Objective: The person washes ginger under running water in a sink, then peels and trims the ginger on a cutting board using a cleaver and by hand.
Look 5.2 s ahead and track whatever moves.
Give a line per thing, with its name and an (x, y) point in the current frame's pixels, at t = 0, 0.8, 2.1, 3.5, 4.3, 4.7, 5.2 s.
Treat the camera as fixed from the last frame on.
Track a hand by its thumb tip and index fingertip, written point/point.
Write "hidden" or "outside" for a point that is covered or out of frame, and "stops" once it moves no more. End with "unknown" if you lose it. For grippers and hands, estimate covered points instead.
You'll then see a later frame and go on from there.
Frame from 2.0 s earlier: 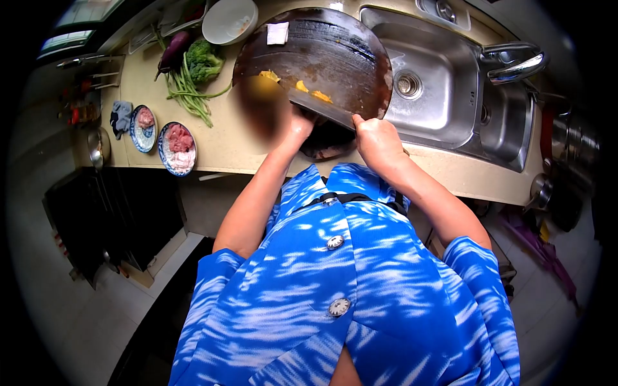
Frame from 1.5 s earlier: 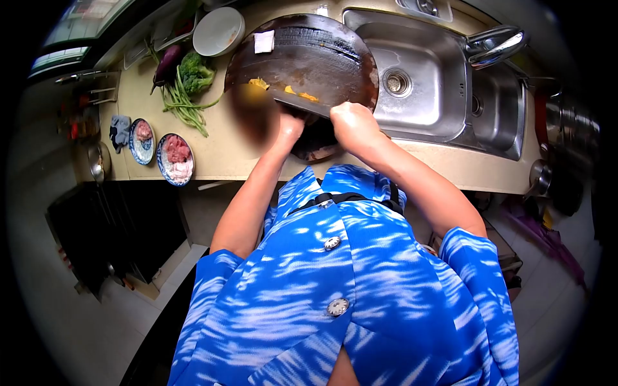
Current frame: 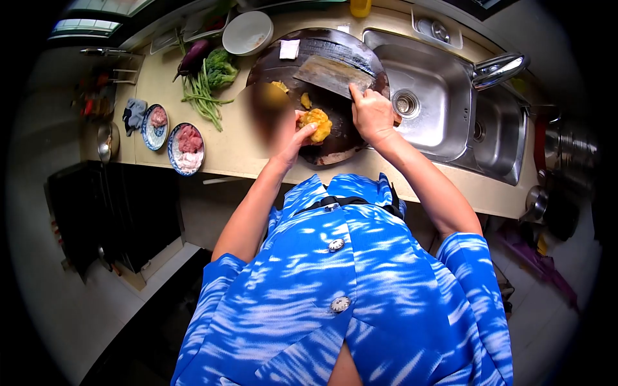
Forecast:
cleaver with wooden handle: (344, 80) (338, 93) stops
large peeled ginger piece: (316, 124) (325, 136) (329, 132) (332, 140) (332, 146) (332, 133) (329, 135)
left hand: (316, 123)/(314, 120) (323, 140)/(325, 125) (327, 137)/(327, 119) (331, 143)/(333, 129) (330, 141)/(334, 135) (323, 133)/(329, 130) (327, 142)/(325, 132)
right hand: (359, 103)/(354, 87) (333, 115)/(331, 115) (346, 105)/(343, 106) (343, 124)/(339, 120) (347, 130)/(343, 125) (349, 133)/(340, 133) (330, 144)/(339, 137)

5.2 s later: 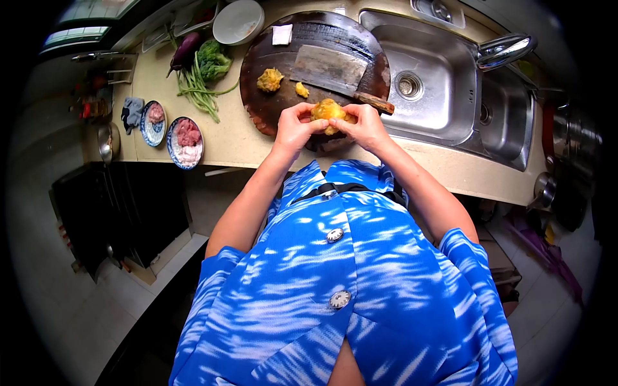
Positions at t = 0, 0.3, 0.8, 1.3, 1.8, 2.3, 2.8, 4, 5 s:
left hand: (327, 121)/(324, 110) (323, 117)/(321, 114) (320, 112)/(323, 106) (316, 114)/(326, 105) (321, 115)/(325, 114) stops

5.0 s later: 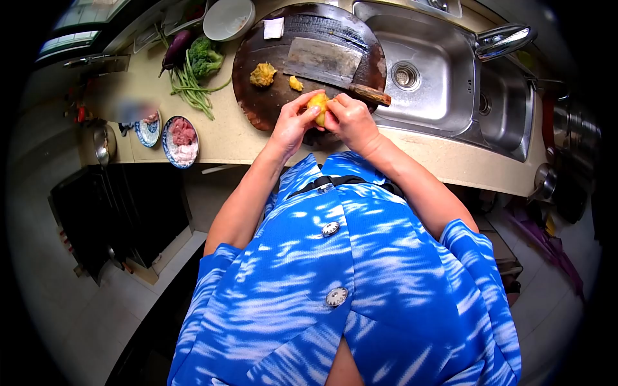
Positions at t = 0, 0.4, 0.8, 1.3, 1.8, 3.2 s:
cleaver with wooden handle: (331, 65) (331, 65) (331, 65) (325, 65) (321, 77) (318, 113)
large peeled ginger piece: (319, 108) (316, 112) (304, 109) (297, 109) (305, 106) (308, 101)
left hand: (319, 107)/(324, 94) (309, 112)/(312, 97) (299, 107)/(300, 93) (298, 107)/(293, 96) (307, 113)/(296, 95) (305, 109)/(295, 96)
right hand: (327, 113)/(332, 111) (338, 91)/(332, 88) (332, 46)/(323, 32) (352, 95)/(356, 82) (348, 99)/(350, 79) (350, 137)/(344, 120)

